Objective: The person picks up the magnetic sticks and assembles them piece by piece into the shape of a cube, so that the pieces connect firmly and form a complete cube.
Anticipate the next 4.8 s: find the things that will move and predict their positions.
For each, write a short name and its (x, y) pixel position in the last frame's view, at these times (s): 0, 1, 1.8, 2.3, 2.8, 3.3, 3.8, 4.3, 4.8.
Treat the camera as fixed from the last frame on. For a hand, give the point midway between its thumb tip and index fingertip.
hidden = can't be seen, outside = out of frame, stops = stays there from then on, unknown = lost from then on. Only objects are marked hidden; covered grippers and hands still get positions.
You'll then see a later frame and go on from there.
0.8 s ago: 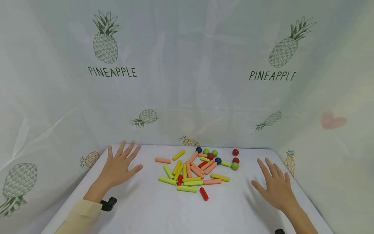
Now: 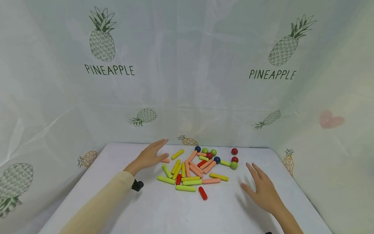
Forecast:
dark blue magnetic ball: (198, 149) (198, 149) (198, 149) (194, 150) (193, 152) (192, 151) (189, 150) (186, 148) (184, 148)
left hand: (168, 149) (194, 146) (200, 150) (197, 154) (195, 154) (194, 153) (192, 152) (189, 150) (188, 150)
right hand: (247, 176) (241, 178) (242, 181) (242, 182) (241, 183) (242, 183) (240, 182) (230, 182) (225, 180)

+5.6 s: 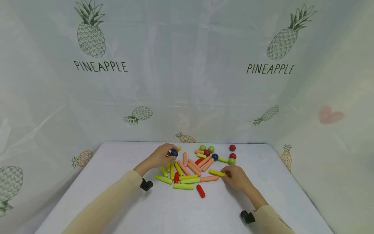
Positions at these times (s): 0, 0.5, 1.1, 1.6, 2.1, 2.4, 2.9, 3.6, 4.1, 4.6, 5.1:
dark blue magnetic ball: (174, 153) (170, 168) (169, 186) (170, 193) (170, 195) (171, 196) (171, 197) (171, 196) (170, 198) (170, 195) (170, 192)
yellow magnetic stick: (218, 173) (221, 174) (212, 185) (199, 193) (190, 198) (188, 198) (186, 199) (185, 200) (185, 201) (183, 201) (181, 203)
left hand: (177, 156) (173, 172) (172, 191) (172, 198) (172, 198) (172, 200) (171, 201) (173, 199) (174, 202) (174, 197) (171, 195)
right hand: (223, 178) (227, 179) (217, 189) (204, 198) (195, 203) (191, 203) (190, 203) (189, 206) (189, 206) (188, 208) (184, 213)

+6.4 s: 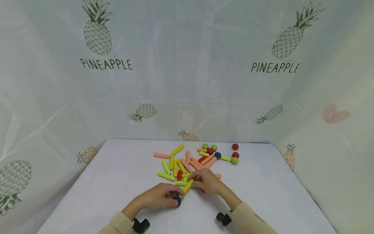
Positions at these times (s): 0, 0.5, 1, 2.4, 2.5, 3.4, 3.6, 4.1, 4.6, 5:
dark blue magnetic ball: (177, 201) (177, 203) (178, 203) (179, 201) (179, 201) (179, 202) (179, 202) (177, 203) (175, 204) (173, 208)
yellow magnetic stick: (186, 188) (184, 188) (182, 187) (181, 186) (181, 185) (180, 186) (180, 186) (177, 186) (173, 187) (173, 189)
salmon pink magnetic stick: (217, 176) (217, 176) (211, 178) (206, 186) (204, 191) (192, 203) (192, 203) (191, 203) stops
right hand: (190, 185) (201, 178) (213, 180) (209, 190) (206, 195) (194, 205) (196, 206) (195, 205) (193, 205) (192, 206)

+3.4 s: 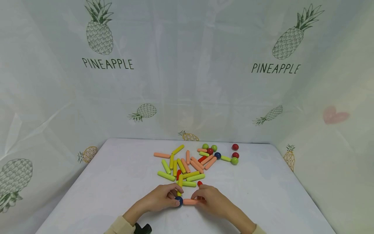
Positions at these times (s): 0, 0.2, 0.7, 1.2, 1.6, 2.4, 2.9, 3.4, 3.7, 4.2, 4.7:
dark blue magnetic ball: (179, 201) (179, 201) (177, 202) (174, 204) (173, 208) hidden hidden hidden hidden hidden hidden
yellow magnetic stick: (180, 185) (180, 185) (177, 186) (173, 187) (173, 189) (172, 185) (172, 185) (171, 185) (172, 185) (170, 183) (170, 183)
green magnetic ball: (234, 161) (234, 161) (234, 161) (234, 161) (234, 161) (234, 161) (235, 162) (229, 172) (216, 187) (204, 197) (200, 200)
left hand: (181, 202) (181, 202) (179, 203) (177, 206) (182, 205) (184, 209) (184, 209) (184, 209) (184, 208) (183, 206) (181, 206)
right hand: (194, 205) (196, 206) (195, 205) (192, 205) (192, 205) (221, 173) (236, 164) (230, 173) (217, 189) (204, 200) (200, 203)

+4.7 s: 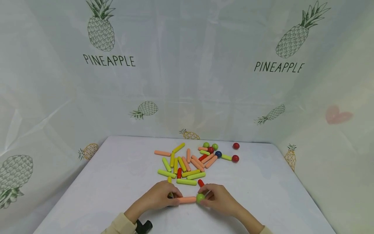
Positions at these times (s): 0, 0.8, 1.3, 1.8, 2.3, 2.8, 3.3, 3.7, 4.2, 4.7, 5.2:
yellow magnetic stick: (170, 181) (169, 180) (169, 179) (170, 178) (167, 179) (173, 175) stops
salmon pink magnetic stick: (186, 200) (184, 202) (182, 202) (183, 202) (180, 202) (180, 200) (179, 196) (179, 196) (178, 197) (173, 196) (168, 191)
green magnetic ball: (200, 198) (198, 202) (195, 204) (195, 204) (191, 204) (190, 207) (188, 206) (187, 206) (186, 206) (180, 208) (175, 211)
lime green magnetic stick: (196, 175) (196, 175) (196, 175) (196, 175) (197, 176) (203, 179) (203, 191) (203, 196) (199, 199) (194, 201) (190, 201)
right hand: (200, 201) (197, 206) (195, 207) (206, 180) (204, 178) (210, 181) (211, 193) (210, 197) (207, 200) (201, 202) (196, 203)

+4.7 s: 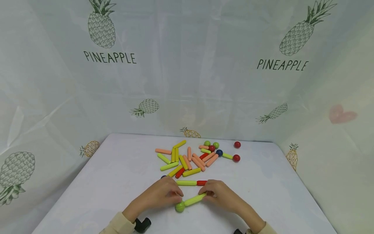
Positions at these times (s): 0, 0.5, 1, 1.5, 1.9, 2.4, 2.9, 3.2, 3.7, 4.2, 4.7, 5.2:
salmon pink magnetic stick: (174, 194) (169, 189) (164, 183) (165, 182) (165, 181) (165, 181) (165, 181) (165, 181) (164, 181) (163, 180) (163, 180) (165, 191)
green magnetic ball: (180, 207) (175, 209) (175, 209) (174, 208) (173, 208) (173, 208) (173, 207) (173, 207) (172, 207) (169, 206) (168, 205) (167, 204)
lime green magnetic stick: (194, 200) (191, 200) (190, 200) (190, 199) (190, 199) (189, 198) (189, 198) (189, 199) (188, 201) (185, 202) stops
red magnetic ball: (236, 158) (236, 158) (236, 158) (236, 158) (237, 162) (226, 174) (211, 192) (205, 195) (202, 197) (199, 200) stops
left hand: (182, 202) (186, 207) (187, 208) (186, 206) (185, 206) (185, 205) (185, 205) (185, 205) (183, 207) (180, 207) (180, 205) (177, 186)
right hand: (201, 201) (197, 201) (204, 189) (236, 160) (237, 165) (226, 176) (211, 196) (205, 199) (202, 201) (200, 203) stops

